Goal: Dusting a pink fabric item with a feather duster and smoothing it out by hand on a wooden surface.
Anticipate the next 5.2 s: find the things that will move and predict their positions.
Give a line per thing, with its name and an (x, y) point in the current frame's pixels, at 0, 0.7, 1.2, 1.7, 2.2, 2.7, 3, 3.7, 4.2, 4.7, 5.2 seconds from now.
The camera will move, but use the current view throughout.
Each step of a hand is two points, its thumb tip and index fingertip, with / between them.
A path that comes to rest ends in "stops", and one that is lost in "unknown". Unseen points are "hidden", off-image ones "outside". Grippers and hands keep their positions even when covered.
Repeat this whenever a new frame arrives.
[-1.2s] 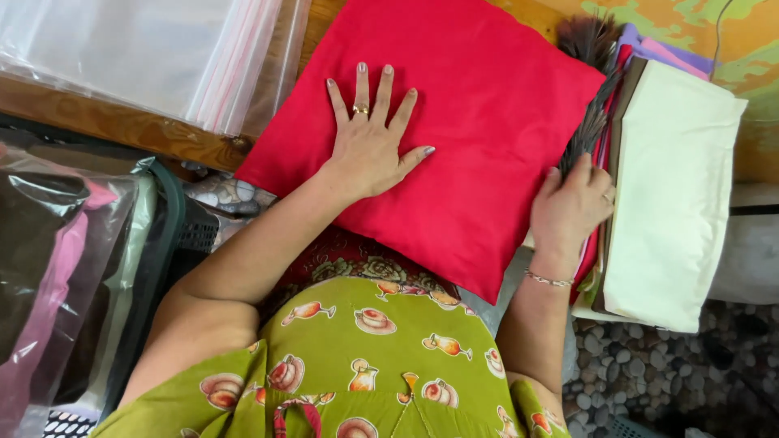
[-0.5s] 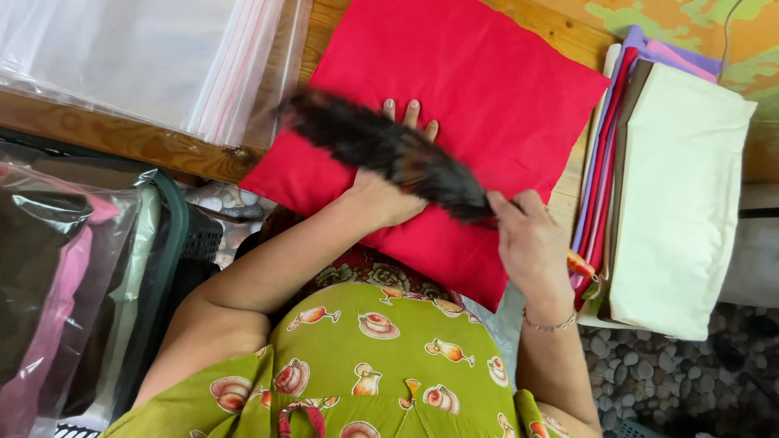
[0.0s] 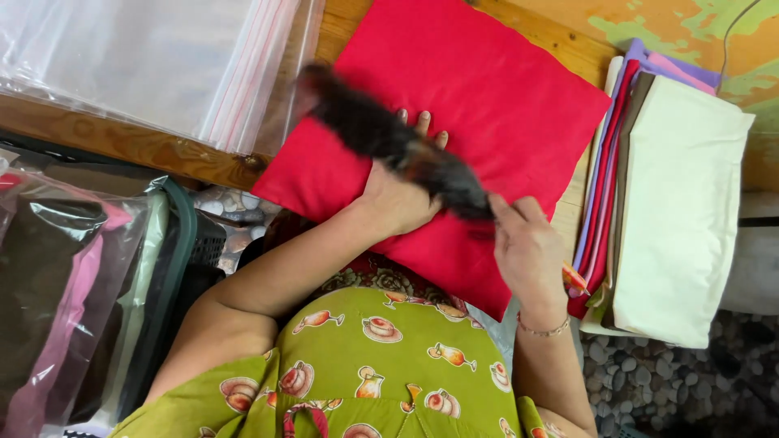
pink fabric cover: (441, 136) (445, 119) (446, 119) (456, 122) (457, 131) (457, 131) (450, 128) (460, 126) (557, 132) (561, 147) (554, 145)
feather duster: (426, 168) (581, 147) (589, 145) (628, 148) (603, 150) (615, 34) stops
left hand: (452, 184)/(443, 133) (472, 126)/(449, 85) (477, 134)/(450, 82) (480, 156)/(453, 102) (494, 150)/(474, 100) (447, 136)/(423, 82) (502, 192)/(501, 147) (460, 169)/(437, 112) (515, 197)/(514, 143) (474, 166)/(462, 119) (477, 170)/(471, 122)
right hand: (507, 219)/(497, 197) (574, 223)/(583, 192) (584, 220)/(590, 190) (605, 213)/(629, 182) (566, 195)/(590, 174) (484, 193)/(516, 160) (485, 196)/(510, 159) (525, 162)/(526, 143) (602, 212)/(626, 180) (538, 189)/(574, 167) (488, 200)/(519, 165)

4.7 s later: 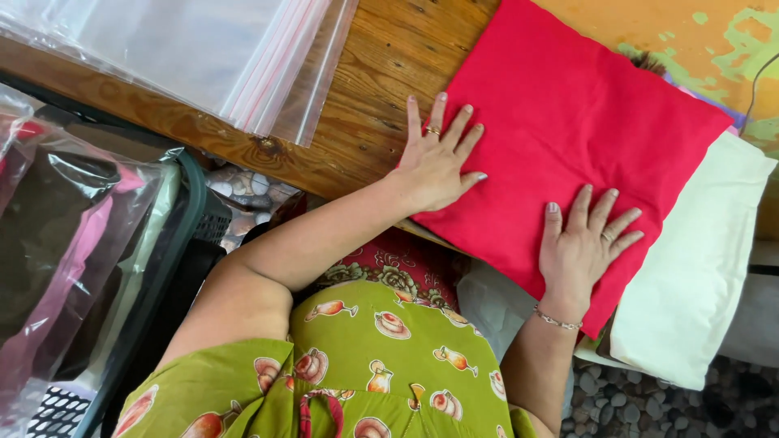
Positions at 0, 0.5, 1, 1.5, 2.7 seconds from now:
pink fabric cover: (577, 164) (570, 161) (574, 160) (564, 161) (554, 159)
left hand: (487, 172)/(481, 124) (490, 177)/(489, 128) (471, 196)/(467, 162) (456, 145)/(435, 127) (392, 74)/(394, 66)
right hand: (548, 204)/(587, 187) (497, 208)/(532, 177) (495, 206)/(522, 181) (498, 205)/(527, 175) (502, 207)/(532, 177)

